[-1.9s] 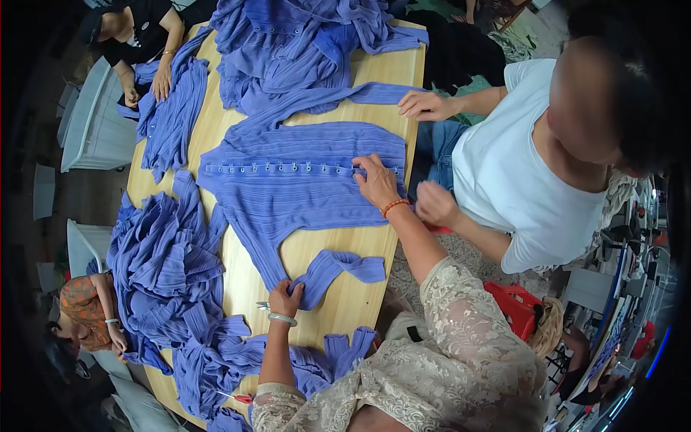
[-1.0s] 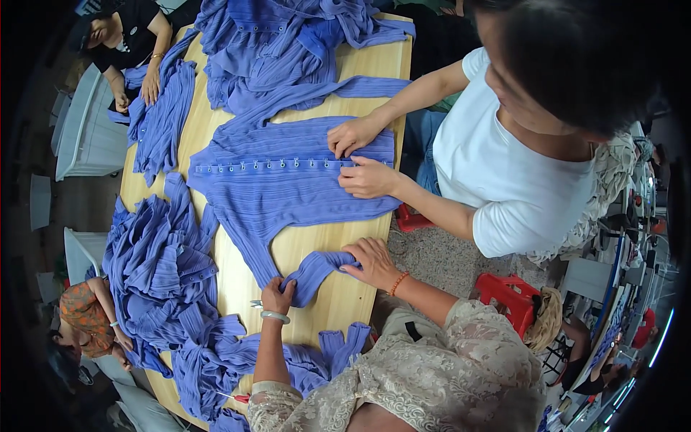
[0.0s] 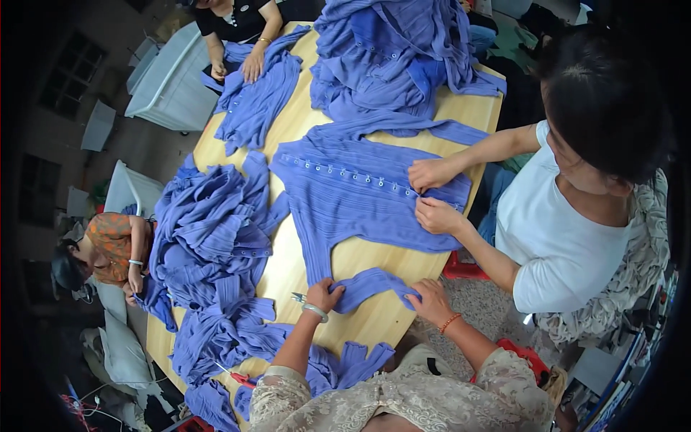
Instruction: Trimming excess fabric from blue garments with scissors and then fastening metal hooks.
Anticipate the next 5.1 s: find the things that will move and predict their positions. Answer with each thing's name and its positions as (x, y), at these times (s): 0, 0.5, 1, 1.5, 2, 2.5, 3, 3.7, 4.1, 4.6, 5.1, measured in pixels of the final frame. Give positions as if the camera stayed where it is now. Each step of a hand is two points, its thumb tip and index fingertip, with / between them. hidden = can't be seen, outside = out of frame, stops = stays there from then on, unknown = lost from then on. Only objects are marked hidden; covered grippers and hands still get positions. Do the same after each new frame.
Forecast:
blue ribbed cardigan with metal hooks: (356, 189) (360, 187) (364, 187) (364, 187) (362, 186) (366, 186) (365, 186) (365, 188) (364, 188) (370, 187) (373, 197)
left hand: (344, 287)/(333, 287) (338, 287)/(329, 287) (313, 262)/(307, 260) (304, 260)/(297, 256) (310, 262)/(303, 257) (294, 247)/(287, 242) (305, 245)/(297, 240) (314, 261)/(307, 254) (307, 262)/(301, 255) (298, 192)/(290, 187) (345, 139)/(339, 133)
right hand: (408, 297)/(411, 290) (427, 276)/(433, 272) (436, 270)/(439, 266) (441, 267)/(445, 264) (438, 269)/(442, 266) (447, 258)/(450, 253) (440, 262)/(443, 256) (434, 269)/(438, 264) (440, 263)/(443, 257) (446, 216)/(448, 211) (492, 143)/(496, 134)

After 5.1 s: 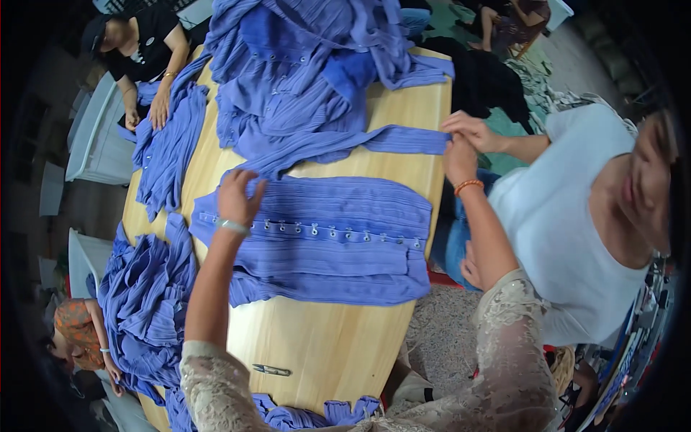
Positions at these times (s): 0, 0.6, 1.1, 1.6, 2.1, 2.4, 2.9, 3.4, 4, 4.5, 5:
blue ribbed cardigan with metal hooks: (315, 238) (316, 237) (316, 237) (327, 240) (310, 244) (310, 238) (307, 235) (311, 237) (312, 239) (350, 244) (363, 244)
left hand: (263, 182)/(255, 176) (290, 138)/(292, 131) (210, 176)/(212, 166) (272, 198)/(286, 182) (239, 221)/(246, 209) (225, 231)/(204, 239) (216, 218)/(210, 221) (218, 196)/(222, 202) (213, 207)/(208, 202) (339, 222)/(334, 217) (426, 249)/(421, 220)
right hand: (447, 142)/(451, 129) (456, 123)/(461, 119) (447, 176)/(441, 168) (435, 218)/(429, 210) (409, 226)/(405, 221) (371, 247)/(367, 225) (242, 237)/(237, 197) (244, 240)/(234, 211) (269, 268)/(267, 237) (358, 214)/(344, 196) (444, 187)/(430, 173)

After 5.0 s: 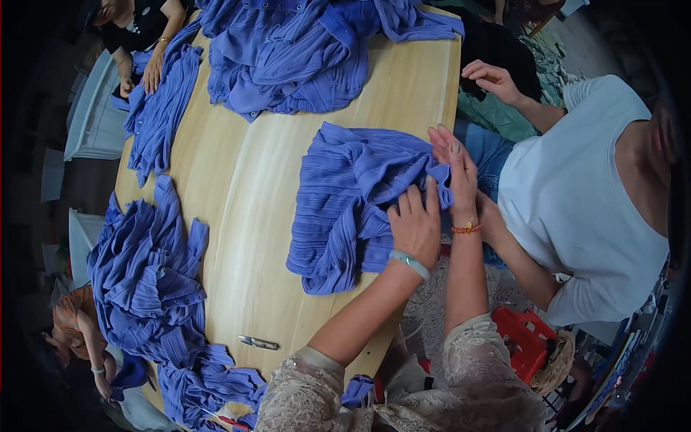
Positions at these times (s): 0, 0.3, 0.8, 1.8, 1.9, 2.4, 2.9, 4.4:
blue ribbed cardigan with metal hooks: (362, 203) (369, 197) (373, 205) (364, 204) (367, 200) (339, 196) stops
red long-nozzle lighter: (230, 422) (230, 422) (230, 422) (230, 422) (230, 422) (230, 422) (230, 422) outside
left hand: (432, 213)/(428, 179) (366, 271)/(345, 237) (376, 284)/(386, 268) (372, 278)/(362, 238) (372, 272)/(366, 232) (320, 404)/(302, 388) outside/(291, 429) outside
right hand: (454, 143)/(439, 128) (385, 208)/(386, 166) (426, 128)/(421, 120) (379, 184)/(385, 154) (381, 182)/(386, 151) (344, 368)/(338, 358) (294, 413)/(279, 407) outside

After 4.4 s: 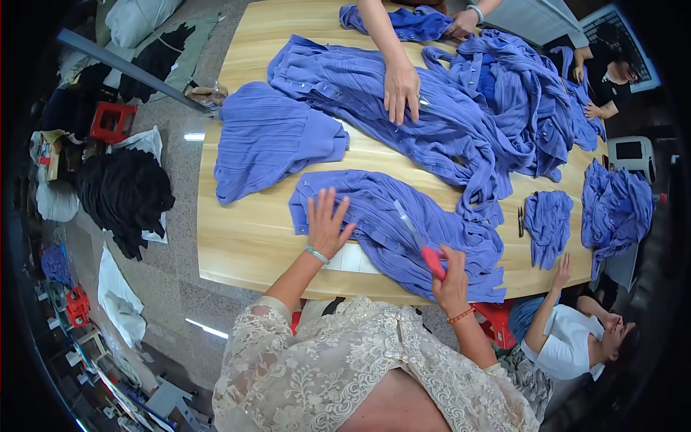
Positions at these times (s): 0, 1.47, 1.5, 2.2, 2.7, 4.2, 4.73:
red long-nozzle lighter: (431, 259) (447, 306) (446, 306) (474, 317) (477, 300) (461, 264) (469, 264)
blue ribbed cardigan with metal hooks: (394, 221) (394, 221) (394, 221) (394, 221) (394, 221) (403, 224) (411, 228)
left hand: (354, 224)/(347, 198) (401, 265)/(404, 248) (403, 266)/(406, 248) (428, 280)/(443, 264) (397, 237)/(402, 215) (307, 223)/(302, 207) (322, 214)/(313, 212)
right hand: (438, 268)/(442, 247) (452, 315)/(456, 307) (451, 314)/(455, 307) (472, 326)/(477, 324) (478, 306)/(482, 291) (463, 272)/(462, 260) (468, 271)/(469, 259)

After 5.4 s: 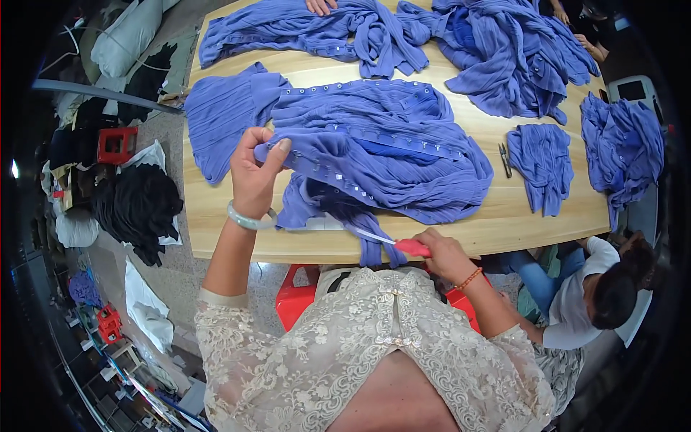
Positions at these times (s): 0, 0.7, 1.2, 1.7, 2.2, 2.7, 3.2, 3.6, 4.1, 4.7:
red long-nozzle lighter: (411, 247) (410, 234) (390, 238) (396, 249) (379, 235) (385, 239) (394, 243) hidden hidden hidden
blue ribbed cardigan with metal hooks: (378, 175) (402, 182) (399, 179) (395, 172) (394, 170) (389, 177) (395, 179) (360, 187) (340, 142) (309, 58)
left hand: (283, 142)/(275, 140) (338, 177)/(331, 177) (338, 183)/(334, 187) (338, 182)/(340, 184) (345, 186)/(341, 182) (325, 189)/(318, 191) (325, 182)/(315, 183) (234, 241)/(209, 189) (90, 217)/(81, 198) unknown
right hand: (425, 252)/(416, 241) (425, 243)/(420, 232) (408, 245)/(405, 236) (412, 258)/(410, 248) (399, 242)/(392, 231) (404, 246)/(401, 240) (408, 250)/(406, 240) (385, 226)/(382, 214) (472, 184)/(481, 165) (401, 133)/(404, 132)

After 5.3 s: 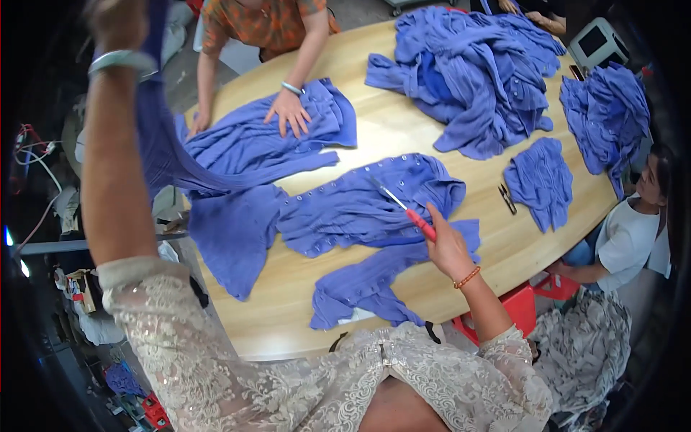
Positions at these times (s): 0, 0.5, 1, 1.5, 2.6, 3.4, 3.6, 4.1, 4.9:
red long-nozzle lighter: (421, 224) (463, 243) (446, 238) (469, 254) (376, 291) (397, 292) (384, 297) (439, 292) (458, 289)
blue ribbed cardigan with metal hooks: (173, 157) (266, 138) stops
left hand: outside (362, 208)/(364, 193) (327, 309)/(328, 296) (295, 295)/(280, 281) (346, 298)/(331, 280) (386, 297)/(370, 280) (385, 298)/(369, 280) (395, 295)/(380, 277) (414, 297)/(405, 276)
right hand: (427, 237)/(431, 206) (470, 252)/(474, 237) (452, 253)/(455, 242) (474, 267)/(478, 258) (385, 297)/(380, 285) (407, 300)/(406, 289) (397, 300)/(397, 290) (451, 293)/(449, 287) (470, 293)/(463, 283)

